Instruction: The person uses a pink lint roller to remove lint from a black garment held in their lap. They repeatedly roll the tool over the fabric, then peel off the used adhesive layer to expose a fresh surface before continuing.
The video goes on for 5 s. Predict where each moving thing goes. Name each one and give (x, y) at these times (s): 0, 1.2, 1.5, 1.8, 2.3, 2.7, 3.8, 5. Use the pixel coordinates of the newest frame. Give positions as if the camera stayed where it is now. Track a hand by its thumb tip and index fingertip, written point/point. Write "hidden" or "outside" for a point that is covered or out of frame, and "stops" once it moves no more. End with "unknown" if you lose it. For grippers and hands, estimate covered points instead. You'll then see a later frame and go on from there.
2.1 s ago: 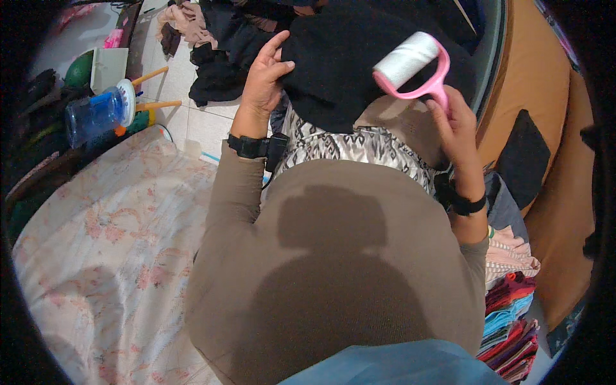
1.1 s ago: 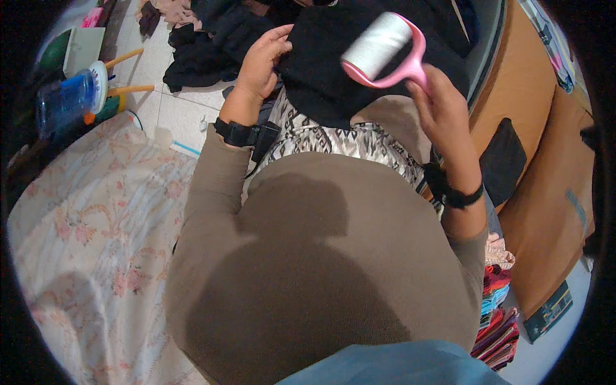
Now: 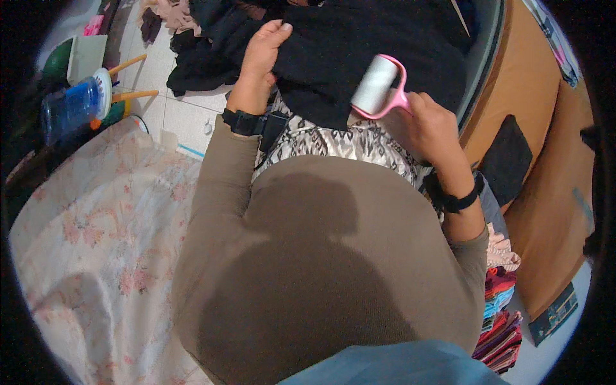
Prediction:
pink lint roller: (382, 89) (301, 30) (280, 20) (350, 51) (293, 26) (426, 106) (476, 112) (479, 112)
black long-sleeved garment: (356, 60) (349, 58) (350, 63) (339, 52) (373, 49) (359, 51) (399, 56) (397, 43)
left hand: (288, 27)/(295, 23) (252, 17)/(253, 8) (240, 11)/(243, 12) (220, 8)/(212, 5) (212, 4)/outside (203, 10)/(201, 7) (324, 50)/(334, 31) (420, 107)/(430, 85)
right hand: (403, 114)/(407, 103) (325, 42)/(332, 35) (308, 26)/(312, 21) (379, 75)/(386, 67) (321, 49)/(326, 43) (438, 129)/(445, 126) (449, 122)/(466, 108) (456, 114)/(469, 104)

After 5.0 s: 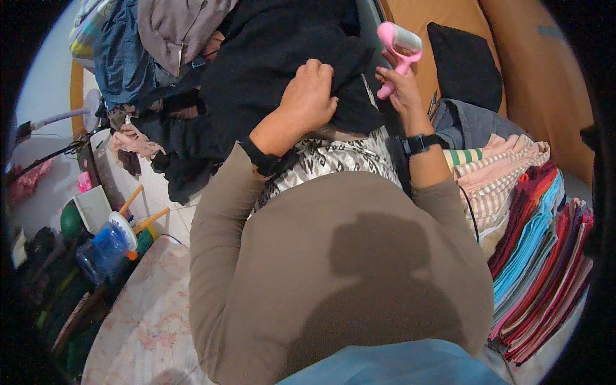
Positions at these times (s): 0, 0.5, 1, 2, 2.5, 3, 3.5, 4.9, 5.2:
pink lint roller: (399, 50) (447, 26) (370, 26) (324, 118) (391, 118) (350, 59) (382, 66) (409, 88) (309, 80)
black long-sleeved garment: (284, 63) (286, 53) (288, 47) (257, 83) (269, 98) (281, 95) (285, 94) (282, 93) (275, 93)
left hand: (336, 96)/(328, 73) (316, 88)/(312, 81) (258, 56)/(285, 34) (129, 84)/(110, 81) (162, 114)/(149, 110) (212, 113)/(195, 98) (233, 107)/(215, 89) (231, 109)/(212, 91) (225, 107)/(212, 88)
right hand: (381, 70)/(387, 51) (420, 39)/(422, 31) outside (357, 118)/(349, 103) (413, 129)/(405, 116) (366, 74)/(370, 64) (399, 75)/(408, 68) (424, 96)/(427, 83) (337, 88)/(342, 76)

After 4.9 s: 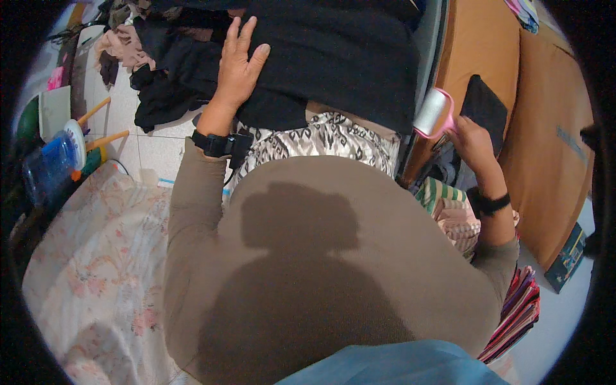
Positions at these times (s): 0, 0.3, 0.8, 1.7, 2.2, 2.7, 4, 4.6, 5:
pink lint roller: (436, 115) (363, 60) (377, 62) (325, 33) (426, 49) (402, 55) (446, 105) (357, 40) (375, 56)
black long-sleeved garment: (327, 58) (321, 54) (319, 58) (317, 66) (323, 53) (315, 51) (327, 62) (336, 69) (334, 65)
right hand: (446, 127)/(453, 118) (387, 82)/(395, 75) (395, 74)/(406, 69) (346, 43)/(359, 40) (437, 72)/(442, 71) (397, 84)/(415, 79) (448, 125)/(450, 120) (371, 68)/(380, 65) (386, 82)/(392, 77)

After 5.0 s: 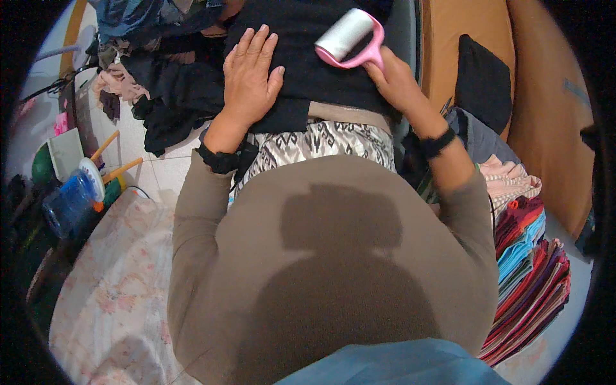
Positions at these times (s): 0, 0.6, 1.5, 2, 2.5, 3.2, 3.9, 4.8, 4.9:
pink lint roller: (351, 41) (420, 69) (358, 75) (235, 44) (337, 69) (268, 47) (254, 13) (329, 56) (312, 61)
black long-sleeved garment: (308, 63) (309, 57) (294, 60) (297, 53) (301, 50) (298, 60) (286, 60) (292, 53) (290, 51)
left hand: (278, 68)/(275, 36) (262, 59)/(255, 32) (216, 51)/(232, 38) (234, 62)/(241, 56) (233, 59)/(232, 48) (194, 74)/(182, 58) (182, 77)/(167, 62) (183, 72)/(170, 58) (183, 71)/(170, 58)
right hand: (369, 66)/(375, 59) (431, 90)/(433, 86) (380, 97)/(391, 90) (263, 54)/(273, 43) (357, 84)/(368, 75) (296, 63)/(305, 55) (281, 31)/(296, 26) (355, 81)/(358, 70) (336, 78)/(339, 67)

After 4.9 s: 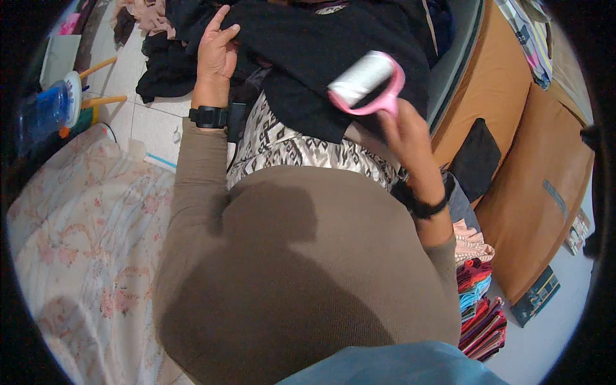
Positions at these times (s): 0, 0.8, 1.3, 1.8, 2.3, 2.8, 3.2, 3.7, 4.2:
pink lint roller: (368, 85) (391, 106) (326, 70) (347, 60) (376, 104) (378, 43) (463, 106) (426, 76) (309, 34)
black long-sleeved garment: (342, 64) (343, 66) (348, 65) (344, 77) (336, 68) (334, 68) (362, 68) (350, 69) (349, 67)
left hand: (236, 27)/(229, 7) (245, 35)/(237, 17) (240, 37)/(230, 20) (242, 37)/(232, 20) (238, 36)/(228, 17) (224, 26)/(212, 3) (275, 42)/outside (283, 61)/(278, 30) (289, 11)/(298, 13)
right hand: (382, 110)/(387, 101) (401, 134)/(407, 122) (344, 97)/(354, 90) (362, 89)/(369, 81) (388, 126)/(395, 118) (389, 74)/(392, 67) (465, 133)/(464, 108) (426, 109)/(429, 95) (328, 58)/(341, 52)

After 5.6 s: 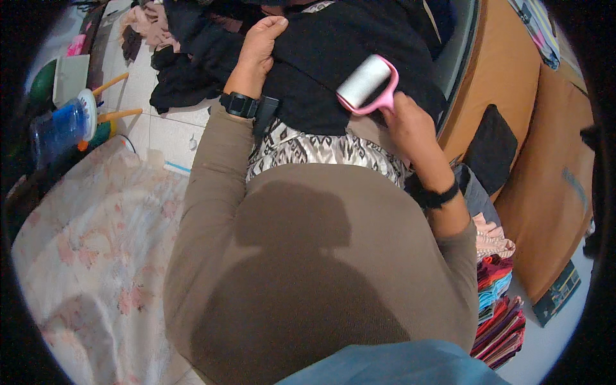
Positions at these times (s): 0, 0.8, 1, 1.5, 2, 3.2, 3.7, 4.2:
pink lint roller: (369, 87) (351, 57) (386, 81) (286, 25) (367, 5) (467, 79) (416, 69) (378, 76)
black long-sleeved garment: (342, 65) (347, 68) (342, 61) (345, 69) (343, 71) (356, 70) (373, 85) (373, 85)
left hand: (285, 21)/(288, 20) (278, 24)/(283, 20) (275, 20)/(285, 14) (239, 27)/(279, 22) (283, 36)/(277, 20) outside (385, 54)/(383, 39) (380, 62)/(380, 49)
right hand: (385, 110)/(394, 103) (367, 80)/(377, 72) (398, 108)/(408, 102) (306, 31)/(312, 27) (346, 6)/outside (457, 91)/(455, 89) (411, 103)/(423, 100) (386, 111)/(398, 103)

